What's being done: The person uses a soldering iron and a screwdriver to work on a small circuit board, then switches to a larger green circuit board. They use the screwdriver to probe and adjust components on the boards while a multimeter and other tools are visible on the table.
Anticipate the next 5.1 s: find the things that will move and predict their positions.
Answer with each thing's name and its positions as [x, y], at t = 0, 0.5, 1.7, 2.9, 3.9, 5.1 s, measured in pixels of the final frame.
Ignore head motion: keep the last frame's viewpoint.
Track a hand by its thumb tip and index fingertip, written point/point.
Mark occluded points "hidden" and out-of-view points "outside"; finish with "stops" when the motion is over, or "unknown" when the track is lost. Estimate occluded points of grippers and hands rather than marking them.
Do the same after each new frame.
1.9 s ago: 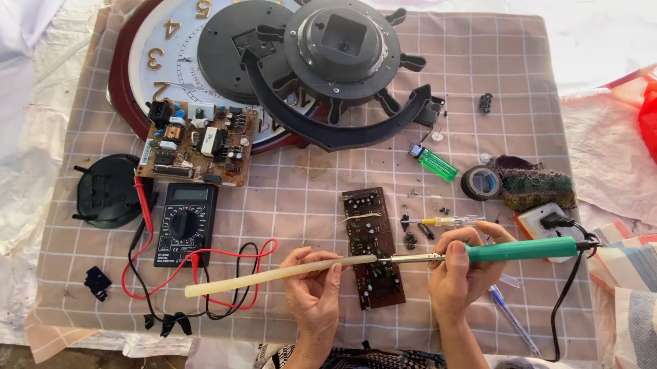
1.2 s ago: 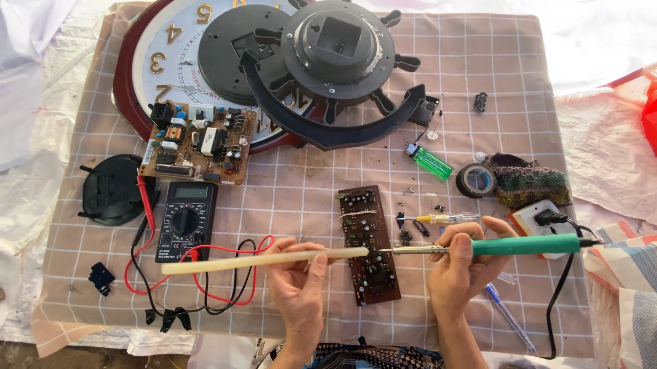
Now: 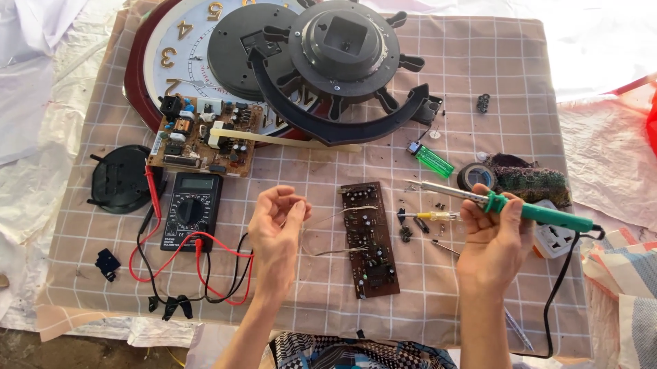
green-handled soldering iron: [501, 204] [478, 188] [462, 174] stops
clear and yellow tester screwdriver: [438, 215] [438, 215] [450, 231] [407, 256] [393, 233] [387, 253]
left hand: [302, 201]/[292, 188] [326, 252]/[320, 238] [331, 277]/[331, 270] [357, 291]/[349, 273] [397, 251]/[393, 226] [389, 265]/[392, 248]
right hand: [525, 205]/[513, 202] [490, 190]/[483, 178] [481, 237]/[478, 223] [404, 270]/[413, 255] [382, 239]/[400, 231] [375, 271]/[380, 234]

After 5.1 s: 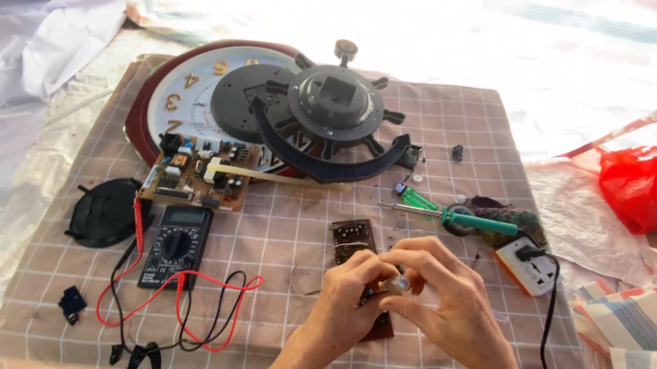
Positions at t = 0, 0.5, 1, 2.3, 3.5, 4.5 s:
clear and yellow tester screwdriver: [391, 285] [389, 287] [393, 280] [391, 274] [433, 259] [401, 249]
left hand: [392, 301]/[395, 281] [403, 305]/[408, 276] [397, 296]/[390, 276] [393, 289]/[394, 270] [346, 296]/[345, 287] [322, 263]/[322, 252]
right hand: [379, 304]/[384, 265] [390, 301]/[394, 282] [380, 305]/[392, 265] [387, 292]/[388, 250] [445, 257]/[452, 244] [411, 251]/[412, 229]

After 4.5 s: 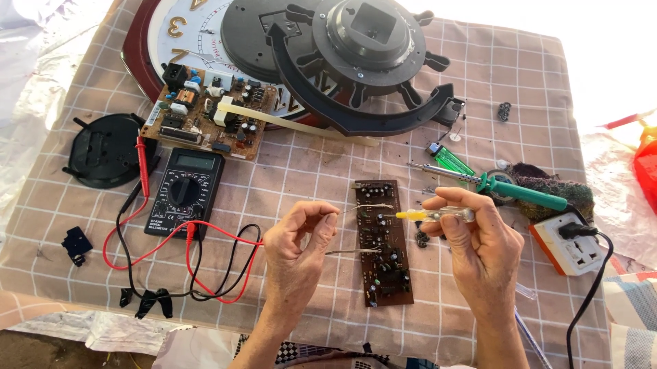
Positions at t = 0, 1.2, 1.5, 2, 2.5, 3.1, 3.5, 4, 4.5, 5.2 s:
clear and yellow tester screwdriver: [429, 215] [402, 210] [404, 214] [402, 214] [407, 215] [406, 207] [408, 205] stops
left hand: [338, 224]/[338, 213] [401, 221]/[402, 204] [414, 228]/[401, 209] [407, 227]/[411, 208] [415, 224]/[406, 207] [409, 215]/[411, 190] [412, 213]/[410, 195] stops
right hand: [441, 218]/[444, 193] [409, 213]/[403, 176] [387, 229]/[411, 209] [407, 231]/[408, 197] [402, 219]/[415, 204] [408, 208]/[407, 190] [408, 211]/[415, 179] [410, 209]/[408, 186] [411, 206]/[410, 186] [409, 203]/[409, 183]

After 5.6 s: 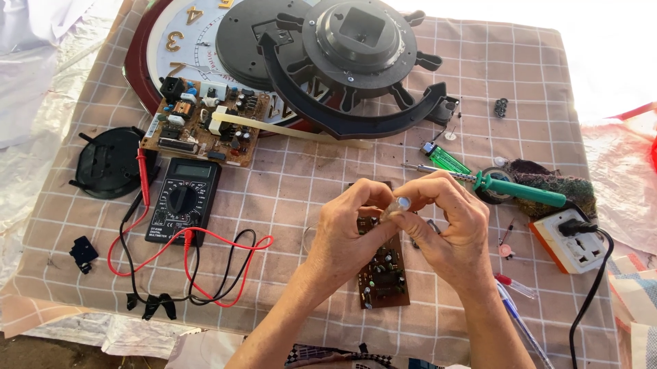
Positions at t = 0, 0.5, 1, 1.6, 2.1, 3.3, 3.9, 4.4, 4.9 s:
clear and yellow tester screwdriver: [393, 209] [391, 200] [390, 207] [398, 211] [398, 207] [406, 208] [409, 213] [412, 214] [406, 209]
left hand: [406, 219]/[394, 200] [391, 210]/[392, 197] [394, 217]/[398, 196] [397, 222]/[395, 206] [394, 217]/[399, 205] [395, 216]/[406, 202] [407, 223]/[411, 208] [409, 225]/[409, 203] [396, 220]/[406, 203]
right hand: [388, 209]/[396, 195] [399, 199]/[391, 183] [396, 203]/[391, 192] [379, 220]/[399, 190] [399, 207]/[395, 193] [396, 216]/[398, 188] [391, 220]/[404, 201] [385, 227]/[405, 187] [403, 212]/[398, 197]

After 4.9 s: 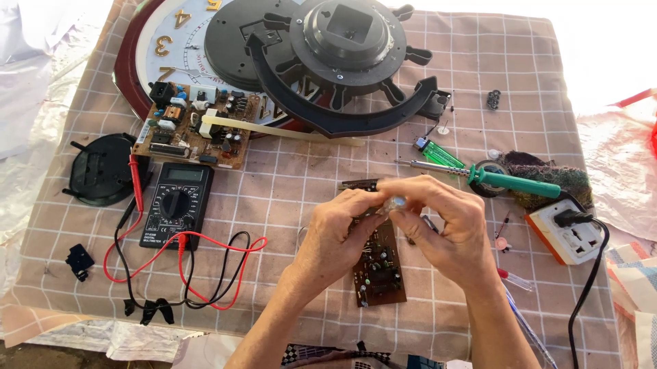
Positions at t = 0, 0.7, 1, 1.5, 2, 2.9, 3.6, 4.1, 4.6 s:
clear and yellow tester screwdriver: [390, 206] [414, 202] [401, 204] [390, 207] [392, 217] [394, 212] [384, 217] [385, 221] [427, 181]
left hand: [382, 217]/[392, 199] [340, 201]/[347, 188] [305, 199]/[316, 195] [303, 199]/[314, 196] [400, 222]/[388, 216] [391, 234]/[395, 212] [387, 233]/[382, 215] [386, 240]/[395, 211] [336, 197]/[338, 181]
right hand: [387, 209]/[381, 194] [418, 190]/[423, 176] [403, 193]/[402, 182] [389, 196]/[387, 188] [373, 223]/[391, 203] [396, 220]/[392, 193] [382, 232]/[378, 202] [373, 237]/[388, 215] [446, 177]/[464, 160]

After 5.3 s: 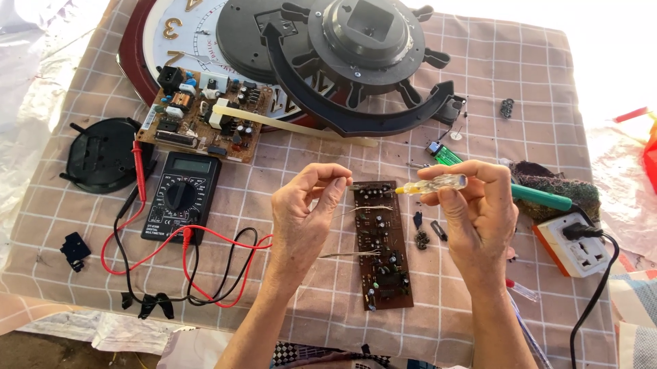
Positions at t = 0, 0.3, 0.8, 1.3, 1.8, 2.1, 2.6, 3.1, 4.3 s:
clear and yellow tester screwdriver: [423, 187] [418, 187] [417, 187] [410, 186] [408, 181] [411, 180] [412, 179] [413, 182] [406, 186]
left hand: [347, 185]/[350, 177] [353, 184]/[360, 183] [414, 201]/[409, 175] [412, 203]/[407, 181] [400, 196]/[406, 177] [400, 192]/[404, 175] [401, 191]/[407, 174] [402, 193]/[410, 174] [401, 201]/[408, 182]
right hand: [438, 190]/[454, 171] [435, 184]/[445, 169] [430, 182]/[439, 169] [424, 182]/[430, 165] [416, 182]/[431, 164] [426, 185]/[435, 159] [428, 185]/[434, 162] [428, 185]/[436, 165] [424, 192]/[425, 169]

